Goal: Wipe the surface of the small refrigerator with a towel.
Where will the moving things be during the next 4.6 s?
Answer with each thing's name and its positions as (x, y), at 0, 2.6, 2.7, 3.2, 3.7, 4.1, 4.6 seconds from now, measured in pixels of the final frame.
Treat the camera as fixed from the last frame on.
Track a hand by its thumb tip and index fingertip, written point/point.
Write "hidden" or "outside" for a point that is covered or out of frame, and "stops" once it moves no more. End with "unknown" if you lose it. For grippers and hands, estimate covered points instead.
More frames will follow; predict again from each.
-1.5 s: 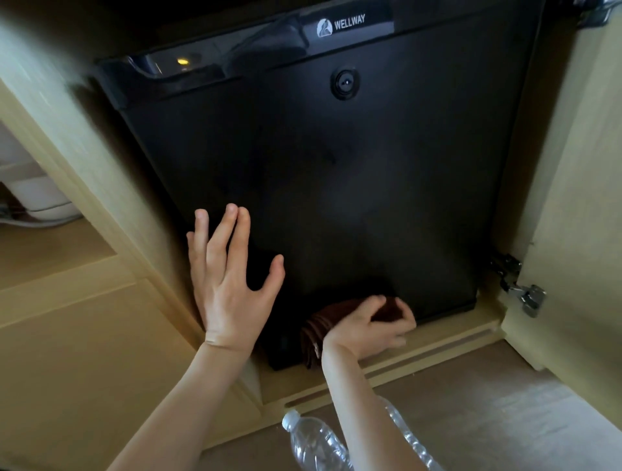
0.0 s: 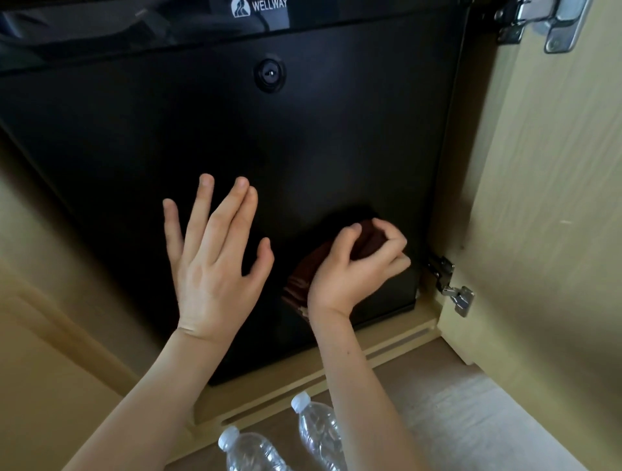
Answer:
dark brown towel: (326, 262) (287, 268) (292, 233) (353, 227) (353, 116) (356, 115) (392, 115)
left hand: (252, 229)/(237, 184) (225, 257)/(222, 214) (224, 234)/(214, 187) (224, 201)/(196, 140) (219, 198)/(190, 131) (222, 199)/(183, 119) (223, 198)/(182, 122)
right hand: (355, 225)/(372, 220) (334, 228)/(349, 227) (334, 189)/(352, 189) (390, 173)/(409, 174) (330, 64)/(348, 35) (333, 86)/(353, 63) (386, 56)/(407, 42)

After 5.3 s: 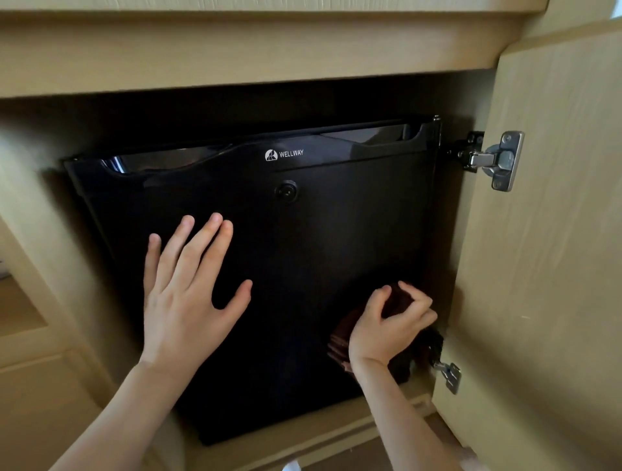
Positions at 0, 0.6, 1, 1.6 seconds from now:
dark brown towel: (362, 322) (314, 293) (285, 306) (257, 298)
left hand: (240, 274)/(219, 219) (234, 273)/(214, 224) (216, 273)/(197, 227) (188, 260)/(170, 217)
right hand: (386, 285)/(401, 282) (342, 255)/(357, 253) (320, 262)/(333, 260) (264, 252)/(279, 248)

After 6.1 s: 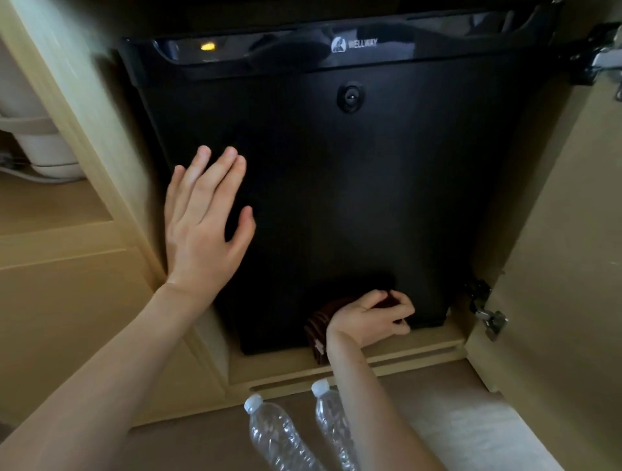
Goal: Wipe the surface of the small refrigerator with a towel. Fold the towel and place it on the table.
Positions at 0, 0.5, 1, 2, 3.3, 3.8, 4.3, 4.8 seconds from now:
dark brown towel: hidden (390, 280) (348, 278) (317, 305) hidden hidden hidden hidden
left hand: (237, 198)/(230, 156) (238, 199)/(230, 156) (239, 200)/(233, 156) (246, 219)/(245, 178) unknown

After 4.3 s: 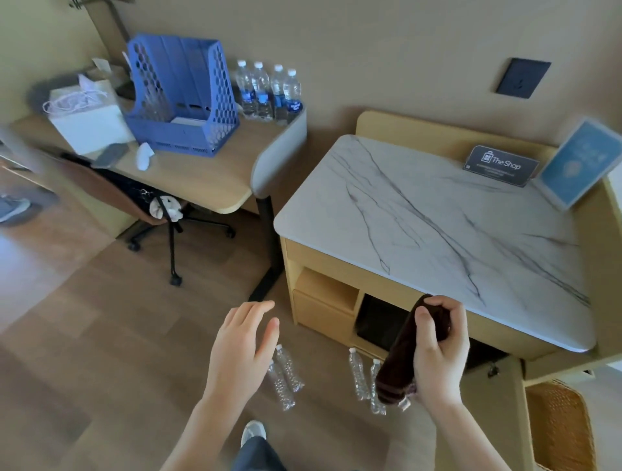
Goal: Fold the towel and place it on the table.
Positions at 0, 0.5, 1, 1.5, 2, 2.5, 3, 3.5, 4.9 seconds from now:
dark brown towel: (406, 352) (308, 282) (346, 228) (363, 205) (355, 222) (358, 228) (353, 222) (349, 216) (363, 149)
left hand: (273, 322)/(274, 308) (196, 241)/(201, 232) (255, 195)/(259, 196) (315, 158)/(315, 163) (316, 168)/(319, 166) (351, 189)/(370, 183) (326, 186)/(332, 188) (326, 172)/(332, 171) (328, 139)/(330, 140)
right hand: (420, 312)/(423, 305) (313, 241)/(310, 236) (353, 186)/(352, 183) (363, 169)/(364, 162) (343, 187)/(356, 181) (367, 206)/(376, 205) (372, 205)/(371, 200) (331, 203)/(338, 193) (351, 143)/(357, 138)

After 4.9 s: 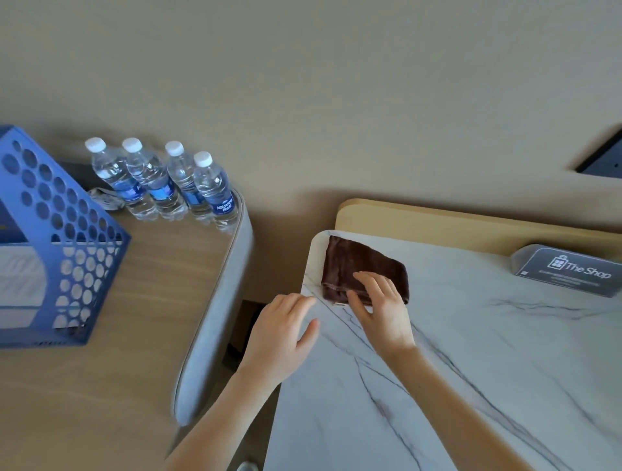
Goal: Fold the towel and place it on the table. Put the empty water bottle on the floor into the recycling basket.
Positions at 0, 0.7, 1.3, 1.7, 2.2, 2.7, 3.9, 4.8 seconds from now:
left hand: (316, 318)/(315, 303) (341, 460)/(334, 422) outside outside outside unknown
right hand: (352, 294)/(358, 278) (397, 462)/(401, 420) outside outside outside unknown

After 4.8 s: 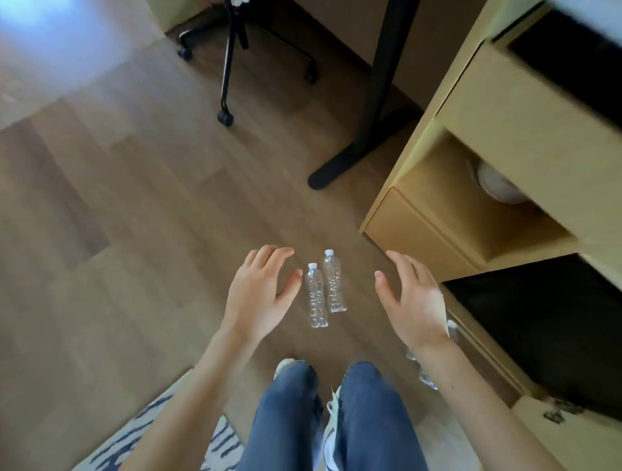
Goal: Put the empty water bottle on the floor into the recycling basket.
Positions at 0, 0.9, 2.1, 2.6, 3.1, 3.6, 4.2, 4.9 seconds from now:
empty clear plastic water bottle: (317, 296) (317, 298) (286, 306) hidden hidden hidden hidden hidden
empty clear plastic water bottle: (333, 282) (333, 282) (408, 277) hidden hidden hidden hidden hidden
left hand: (295, 271)/(291, 255) (318, 294)/(307, 291) (306, 298)/(272, 302) unknown
right hand: (381, 274)/(390, 256) (327, 293)/(342, 281) (389, 320)/(434, 297) unknown

